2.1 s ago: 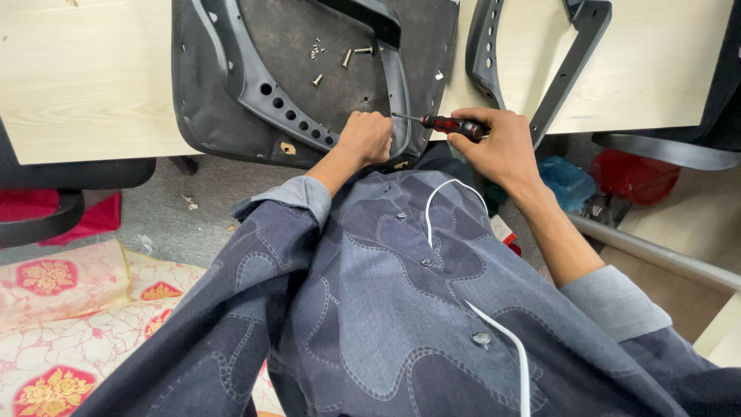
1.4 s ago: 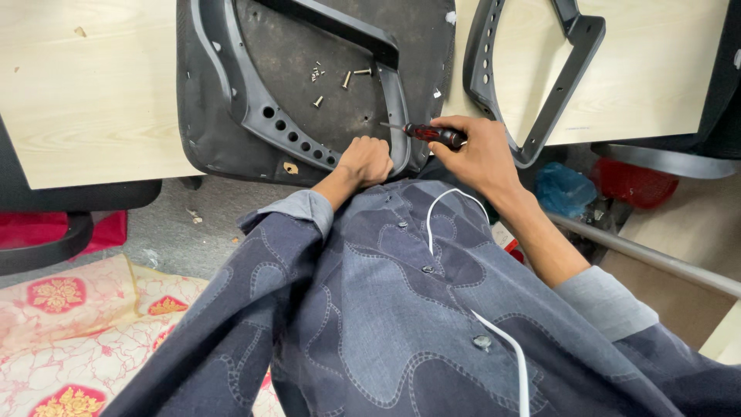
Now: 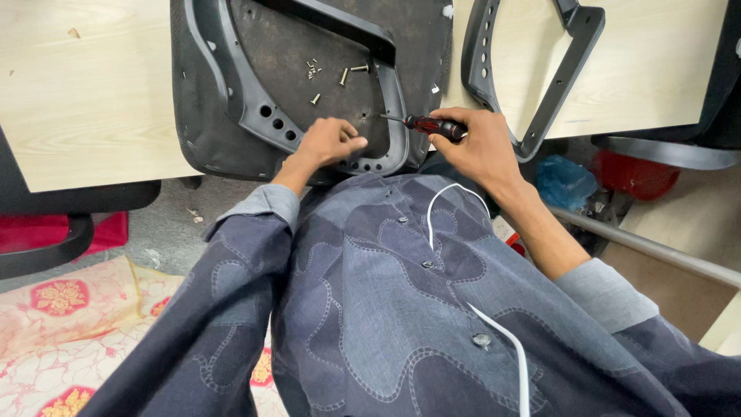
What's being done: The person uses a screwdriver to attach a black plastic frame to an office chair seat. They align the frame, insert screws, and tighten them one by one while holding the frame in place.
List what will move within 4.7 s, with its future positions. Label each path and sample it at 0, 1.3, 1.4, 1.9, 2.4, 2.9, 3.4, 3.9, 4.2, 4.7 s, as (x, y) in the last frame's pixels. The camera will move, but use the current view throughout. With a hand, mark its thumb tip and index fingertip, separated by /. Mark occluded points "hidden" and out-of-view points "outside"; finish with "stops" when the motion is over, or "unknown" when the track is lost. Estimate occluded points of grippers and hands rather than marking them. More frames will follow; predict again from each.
black plastic armrest frame: (279, 115) (274, 69) (274, 62) (280, 54) (267, 56) (268, 68) (268, 69) (266, 67) stops
screwdriver with red and black handle: (426, 124) (425, 118) (423, 118) (422, 127) (403, 126) (398, 125) (393, 129) (388, 129) (382, 130) (371, 130)
left hand: (364, 142)/(354, 134) (383, 161)/(362, 148) (373, 167)/(353, 150) (320, 199)/(315, 175) (353, 161)/(340, 154) (351, 158)/(342, 148) (350, 158)/(343, 148) (345, 156)/(346, 143) stops
right hand: (434, 139)/(436, 112) (435, 133)/(436, 108) (435, 134)/(435, 108) (428, 138)/(427, 111) (409, 134)/(408, 112) (406, 132)/(404, 110) (407, 139)/(386, 126) (396, 143)/(388, 125) (381, 124)/(388, 128) (390, 142)/(367, 137)

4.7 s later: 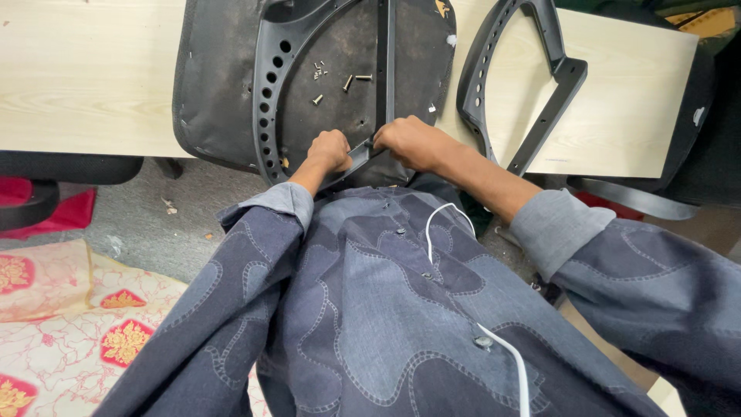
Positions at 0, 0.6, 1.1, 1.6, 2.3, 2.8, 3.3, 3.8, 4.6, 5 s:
screwdriver with red and black handle: (380, 140) (391, 141) (388, 141) (389, 142) (386, 147) (389, 143) (397, 146) stops
left hand: (343, 161)/(347, 152) (341, 161)/(346, 154) (339, 160)/(347, 153) (344, 157)/(346, 149) (372, 139)/(382, 145) (372, 138)/(382, 151) (381, 142)/(391, 149) (379, 138)/(392, 149) (381, 139)/(395, 149) (380, 146)/(396, 150)
right hand: (396, 153)/(375, 146) (393, 145)/(399, 137) (390, 151)/(384, 130) (393, 150)/(387, 135) (384, 158)/(383, 129) (401, 152)/(392, 131) (393, 153)/(402, 131) (405, 154)/(387, 141) (399, 163)/(389, 145) (402, 157)/(393, 139)

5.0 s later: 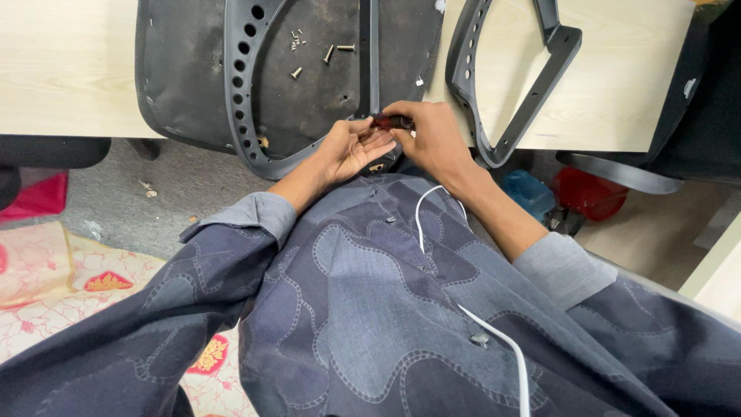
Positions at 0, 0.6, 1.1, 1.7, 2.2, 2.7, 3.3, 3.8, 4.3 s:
black plastic armrest frame: (251, 38) (254, 38) (258, 46) (260, 52) stops
right hand: (392, 132)/(383, 112) (393, 123)/(396, 103) (393, 131)/(397, 111) (395, 132)/(398, 112) (404, 140)/(388, 122) (402, 139)/(396, 113) (402, 137)/(397, 113) (401, 126)/(408, 110) (401, 127)/(410, 111)

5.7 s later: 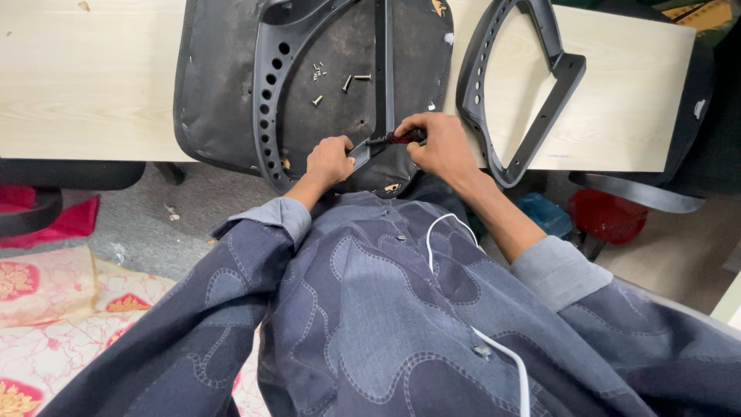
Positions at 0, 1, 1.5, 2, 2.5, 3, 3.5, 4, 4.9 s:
screwdriver with red and black handle: (397, 138) (389, 138) (384, 148) (379, 153) (382, 150) (382, 152) (381, 151) (381, 150) (387, 156)
right hand: (411, 143)/(398, 129) (383, 136)/(394, 133) (391, 156)/(381, 141) (380, 153)/(383, 141) (376, 155)/(387, 140) (391, 161)/(377, 145) (385, 157)/(382, 143) (378, 147)/(389, 149) (401, 162)/(382, 152)

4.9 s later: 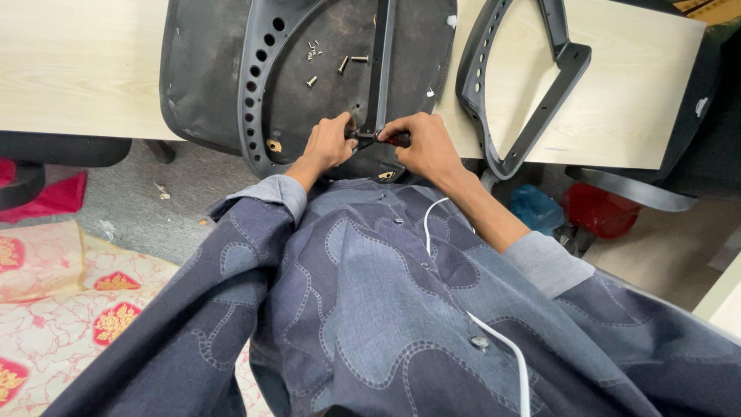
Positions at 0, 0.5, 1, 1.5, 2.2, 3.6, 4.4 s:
black plastic armrest frame: (269, 49) (268, 50) (269, 49) (268, 49) (268, 49) (274, 31) (269, 44)
screwdriver with red and black handle: (387, 138) (388, 139) (388, 133) (387, 133) (389, 135) (407, 131) (389, 158)
left hand: (354, 144)/(350, 127) (351, 137)/(348, 131) (347, 137)/(347, 131) (349, 139)/(348, 131) (347, 137)/(347, 129) (312, 52)/(314, 51) (257, 102)/(257, 103)
right hand: (402, 145)/(382, 134) (408, 150)/(382, 140) (383, 130)/(396, 121) (386, 143)/(386, 127) (399, 142)/(387, 129) (413, 141)/(406, 121) (410, 167)/(408, 159)

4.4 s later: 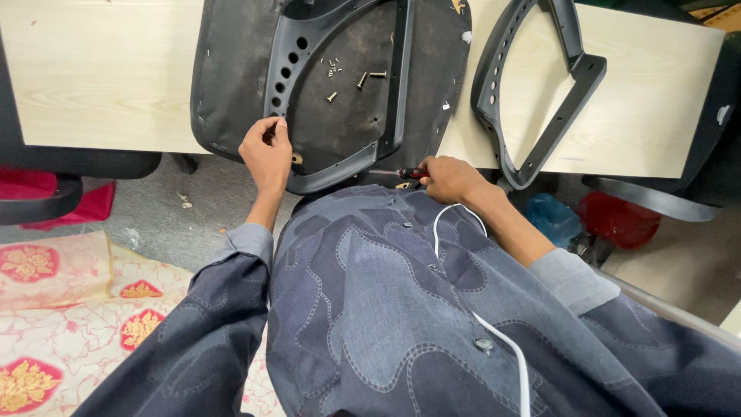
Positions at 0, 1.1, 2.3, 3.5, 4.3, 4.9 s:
black plastic armrest frame: (293, 66) (305, 65) (429, 96) (277, 77) (137, 58) (109, 55)
screwdriver with red and black handle: (405, 173) (400, 151) (470, 181) (371, 162) (340, 158) (347, 162)
left hand: (281, 120)/(280, 121) (305, 154)/(301, 149) (401, 194)/(398, 174) (300, 191)/(292, 167) (219, 166)/(210, 154) (181, 141)/(188, 137)
right hand: (426, 181)/(423, 173) (422, 155)/(423, 158) (463, 195)/(466, 211) (366, 181)/(376, 202) (333, 177)/(342, 187) (339, 179)/(347, 188)

